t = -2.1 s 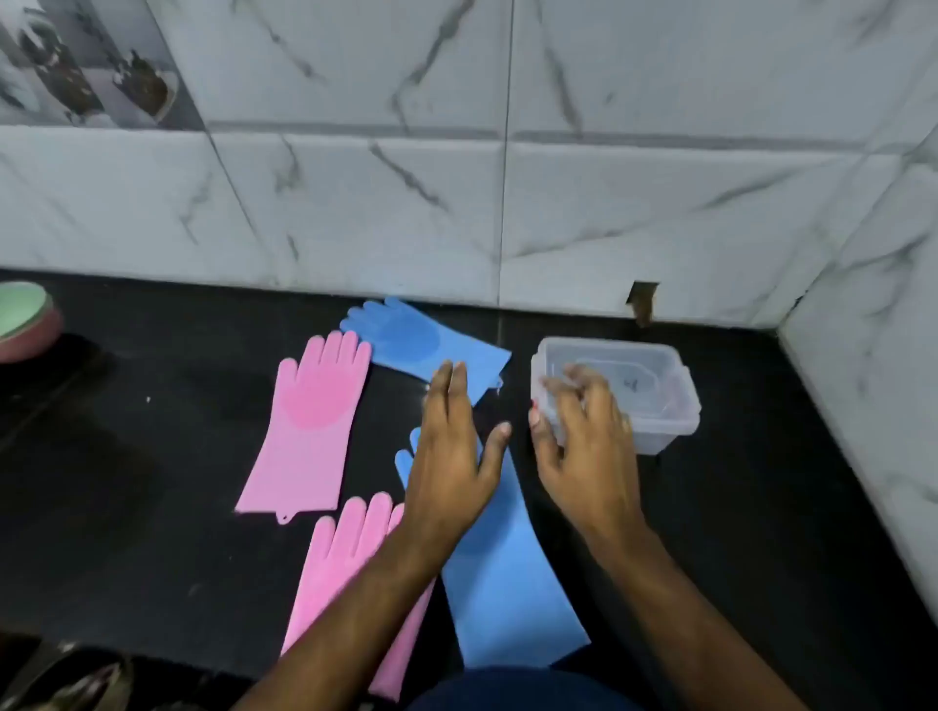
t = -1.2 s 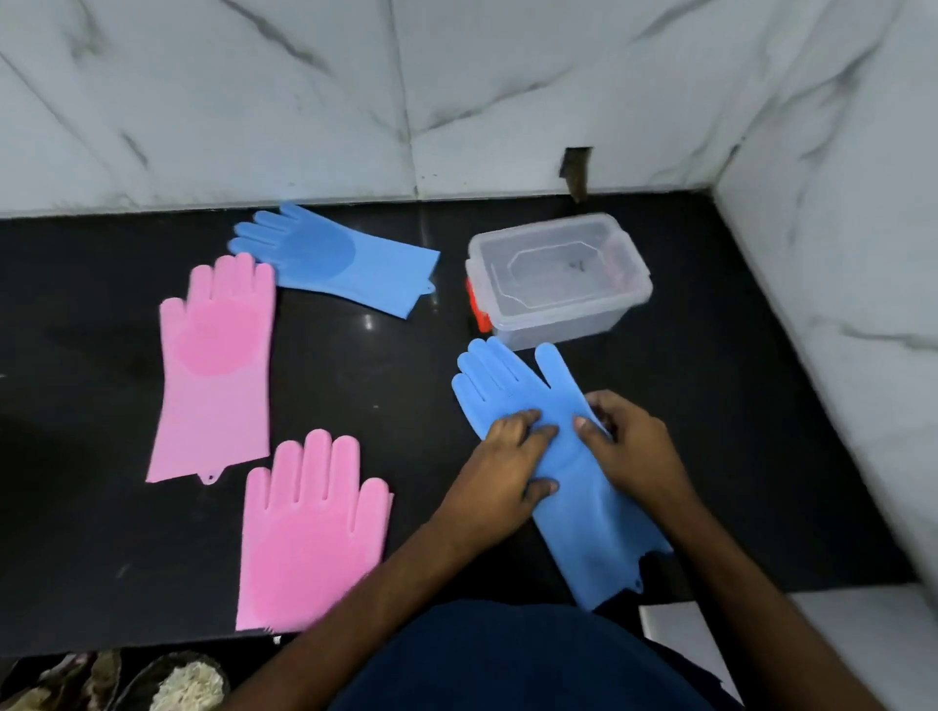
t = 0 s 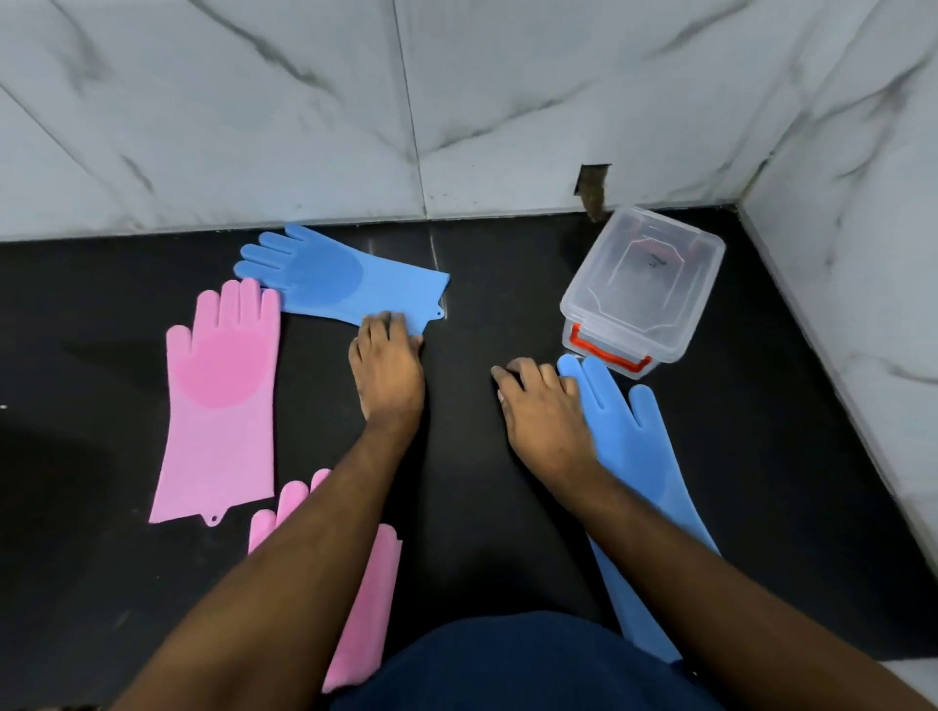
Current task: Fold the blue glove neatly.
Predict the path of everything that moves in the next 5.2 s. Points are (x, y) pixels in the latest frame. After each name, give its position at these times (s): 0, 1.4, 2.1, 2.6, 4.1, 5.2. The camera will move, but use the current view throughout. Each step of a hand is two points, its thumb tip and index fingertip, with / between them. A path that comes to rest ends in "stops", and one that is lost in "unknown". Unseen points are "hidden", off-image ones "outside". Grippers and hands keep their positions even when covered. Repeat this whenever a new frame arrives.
blue silicone glove: (642, 476) (642, 476) (642, 476) (642, 476) (657, 541) (659, 541)
blue silicone glove: (344, 281) (511, 455) (655, 518) (656, 517) (704, 567) (689, 543)
left hand: (411, 338)/(394, 319) (453, 356)/(515, 368) (603, 488)/(616, 447) (595, 453)/(592, 416) (643, 541)/(637, 482) (618, 586)/(594, 512)
right hand: (508, 393)/(501, 367) (509, 466)/(490, 478) (661, 490)/(655, 448) (654, 477)/(662, 435) (680, 534)/(693, 490) (687, 498)/(657, 488)

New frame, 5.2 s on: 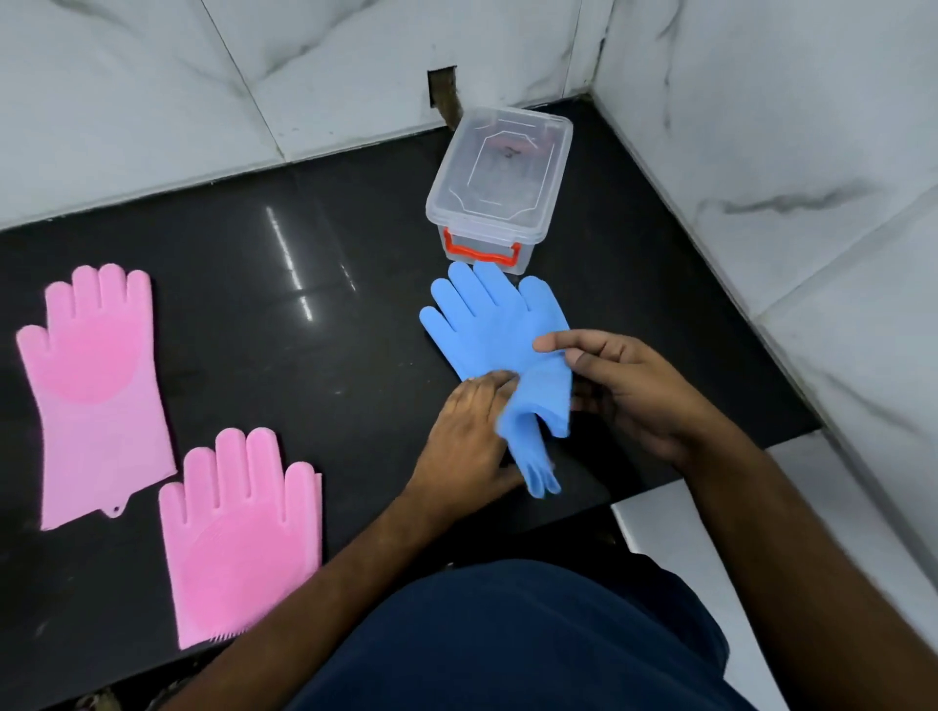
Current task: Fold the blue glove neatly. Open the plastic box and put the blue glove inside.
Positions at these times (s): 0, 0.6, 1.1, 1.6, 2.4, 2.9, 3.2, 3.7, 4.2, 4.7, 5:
blue silicone glove: (528, 388) (517, 345) (512, 308) (508, 303) (661, 308) (602, 263) stops
blue silicone glove: (510, 355) (503, 301) (501, 268) (500, 266) (657, 267) (514, 247) stops
clear plastic box with red handles: (498, 199) (498, 199) (498, 199) (498, 199) (498, 199) (498, 199) (484, 195) (443, 291) (473, 358) (461, 411) (465, 403)
clear plastic lid: (501, 171) (501, 171) (501, 171) (501, 171) (501, 171) (501, 171) (489, 172) (437, 271) (473, 347) (459, 406) (463, 396)
left hand: (529, 456)/(500, 400) (482, 355)/(461, 371) (455, 316)/(439, 352) (461, 313)/(441, 328) (564, 298)/(534, 312) (476, 266)/(461, 270) (462, 256)/(445, 251) (367, 276)/(336, 265) (476, 276)/(427, 294) (340, 241)/(428, 321) (346, 238)/(431, 309)
right hand: (564, 357)/(537, 355) (550, 354)/(565, 362) (548, 323)/(556, 331) (537, 319)/(569, 304) (639, 326)/(672, 312) (539, 265)/(552, 209) (516, 258)/(517, 225) (449, 257)/(455, 249) (482, 239)/(476, 240) (415, 296)/(411, 292) (418, 293)/(419, 277)

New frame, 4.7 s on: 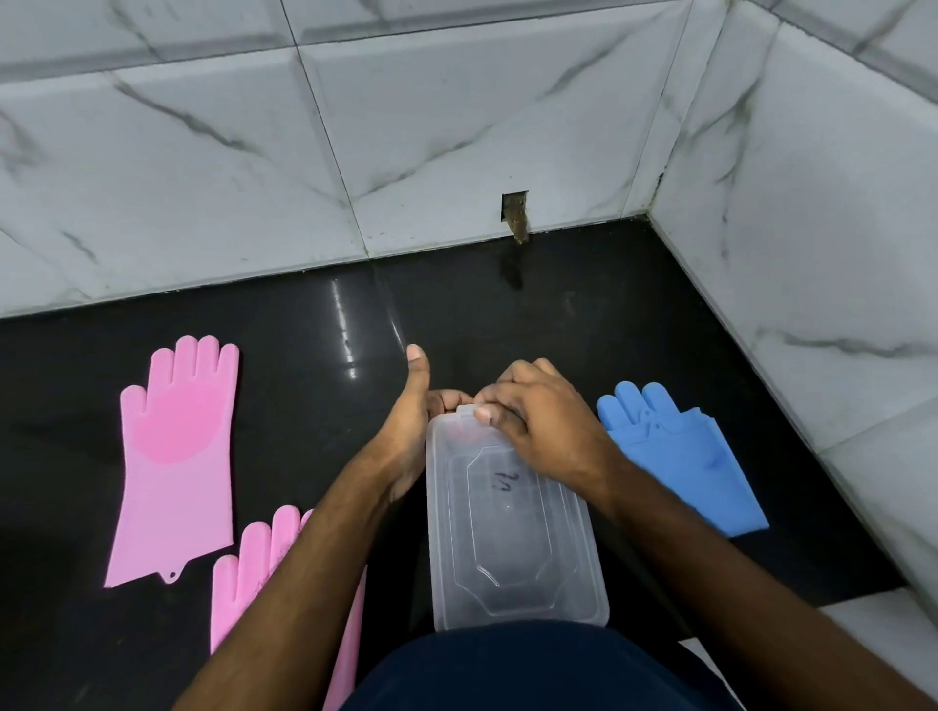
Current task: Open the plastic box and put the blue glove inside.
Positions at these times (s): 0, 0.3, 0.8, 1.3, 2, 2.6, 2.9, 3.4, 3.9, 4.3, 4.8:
blue silicone glove: (689, 462) (689, 462) (689, 462) (689, 462) (689, 462) (689, 462) (689, 462) (689, 462) (689, 462) (708, 486) (786, 510)
blue silicone glove: (652, 418) (652, 418) (652, 418) (652, 418) (652, 418) (652, 418) (652, 418) (652, 418) (652, 418) (667, 424) (714, 434)
clear plastic box with red handles: (513, 520) (518, 513) (517, 508) (512, 448) (469, 328) (469, 328) (469, 328) (498, 387) (515, 417) stops
clear plastic lid: (513, 516) (518, 507) (517, 504) (518, 426) (421, 431) (380, 426) (386, 423) (369, 431) stops
left hand: (418, 346)/(489, 425) (424, 344)/(492, 413) (419, 364)/(484, 410) (415, 380)/(464, 389) (310, 409)/(371, 424) (378, 421)/(346, 417) (390, 395)/(350, 380) (456, 383)/(427, 361) (495, 388)/(446, 353) (639, 427)/(633, 403) (679, 455)/(660, 398)
right hand: (480, 402)/(475, 395) (484, 401)/(484, 383) (495, 393)/(499, 376) (527, 335)/(541, 320) (438, 426)/(454, 415) (419, 490)/(400, 483) (451, 382)/(449, 351) (521, 369)/(546, 398) (559, 389)/(559, 362) (681, 445)/(715, 413) (675, 443)/(706, 453)

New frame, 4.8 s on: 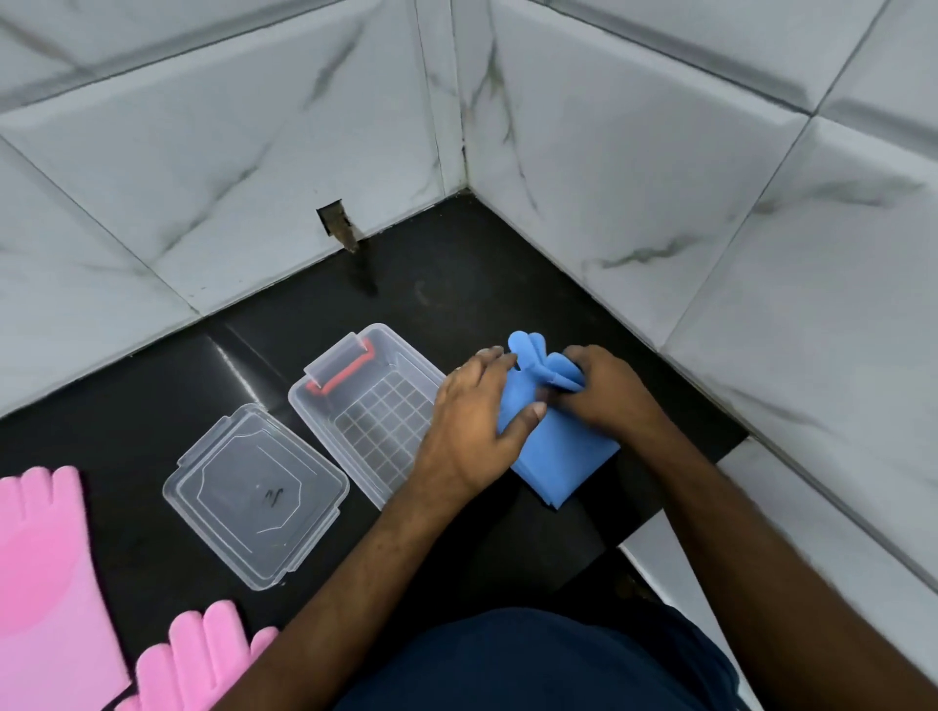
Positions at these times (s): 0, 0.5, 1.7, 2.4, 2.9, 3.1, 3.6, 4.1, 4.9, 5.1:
blue silicone glove: (557, 437) (362, 363) (375, 422) (377, 412) (384, 428) (390, 436) (397, 434) (400, 438) (400, 453) (467, 377)
blue silicone glove: (541, 378) (295, 304) (330, 388) (347, 394) (347, 398) (345, 400) (357, 408) (361, 412) (362, 418) (451, 341)
left hand: (537, 403)/(510, 358) (382, 336)/(358, 322) (398, 427)/(366, 384) (408, 439)/(367, 416) (411, 456)/(356, 384) (408, 456)/(368, 399) (416, 477)/(365, 425) (405, 497)/(364, 447) (382, 443)/(314, 400) (315, 456)/(246, 430)
right hand: (539, 393)/(566, 390) (409, 301)/(436, 282) (382, 360)/(382, 314) (410, 419)/(392, 381) (416, 433)/(366, 391) (406, 423)/(366, 403) (421, 420)/(382, 394) (425, 417)/(380, 383) (365, 427)/(341, 372) (315, 456)/(297, 400)

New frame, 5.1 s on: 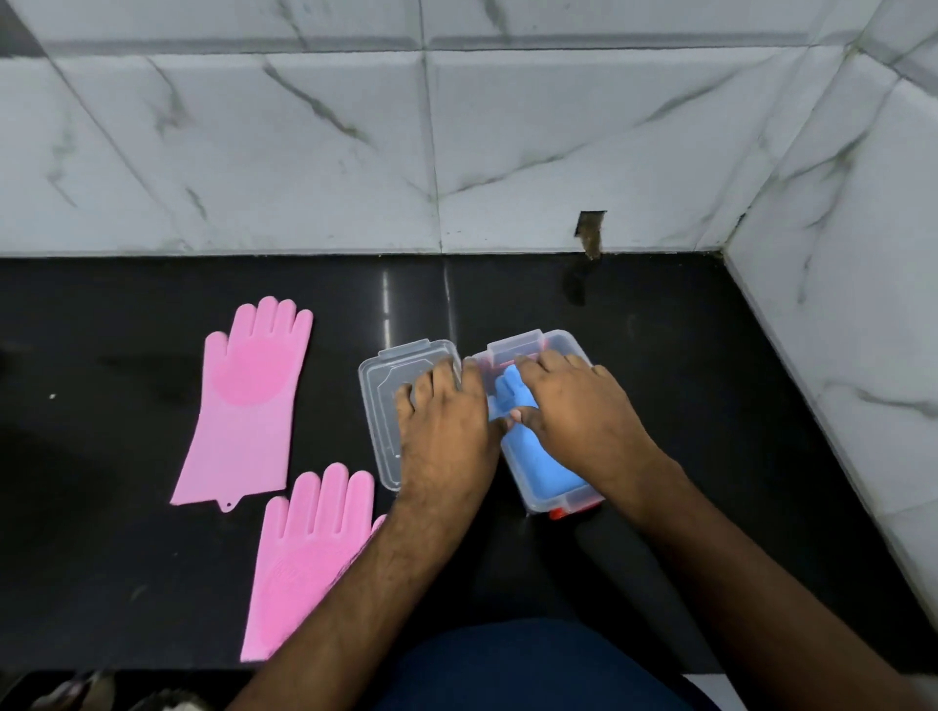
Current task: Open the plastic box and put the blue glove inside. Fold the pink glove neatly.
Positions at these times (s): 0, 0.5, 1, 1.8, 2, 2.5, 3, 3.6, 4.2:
pink silicone glove: (305, 561) (305, 561) (374, 561) (467, 505) (465, 485) (482, 455) (475, 492) (470, 495) (506, 581)
pink silicone glove: (246, 405) (246, 405) (246, 405) (246, 405) (246, 405) (246, 405) (246, 405) (246, 401) (426, 439)
left hand: (510, 407)/(469, 355) (396, 474)/(343, 428) (366, 507)/(303, 488) (450, 422)/(437, 426) (443, 398)/(436, 409) (378, 299)/(393, 317) (419, 425)/(391, 404) (272, 467)/(283, 444) (381, 399)/(400, 417)
right hand: (509, 407)/(514, 355) (407, 465)/(400, 407) (398, 465)/(384, 433) (508, 414)/(512, 381) (487, 406)/(483, 395) (460, 364)/(433, 342) (454, 429)/(450, 403) (415, 453)/(408, 420) (423, 375)/(390, 385)

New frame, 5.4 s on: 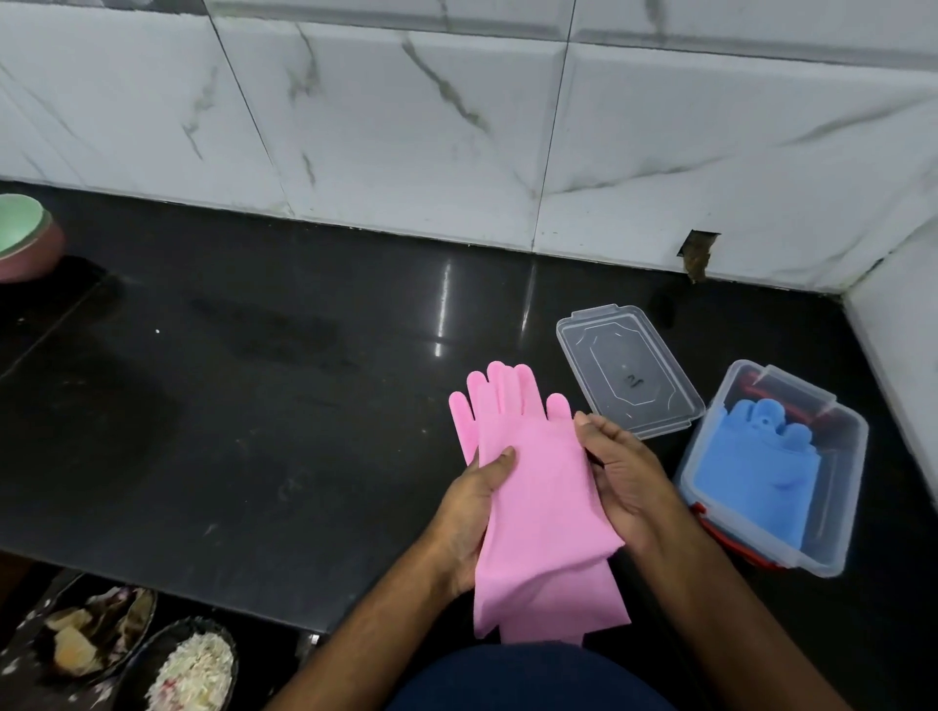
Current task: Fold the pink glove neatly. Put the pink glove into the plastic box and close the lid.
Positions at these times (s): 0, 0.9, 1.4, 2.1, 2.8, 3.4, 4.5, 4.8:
pink silicone glove: (564, 598) (564, 598) (564, 598) (526, 553) (533, 555) (526, 546) (548, 479) (558, 500)
pink silicone glove: (535, 491) (530, 487) (532, 492) (533, 520) (540, 523) (535, 527) (541, 441) (562, 453)
left hand: (524, 453)/(528, 437) (492, 463)/(492, 435) (502, 458)/(489, 442) (528, 498)/(476, 440) (520, 543)/(521, 505) (473, 555)/(514, 527) (517, 462)/(485, 437) (534, 441)/(532, 445)
right hand: (567, 419)/(569, 419) (541, 426)/(554, 401) (548, 424)/(561, 408) (560, 538)/(594, 468) (601, 536)/(609, 499) (608, 578)/(565, 545) (576, 459)/(609, 440) (570, 459)/(599, 436)

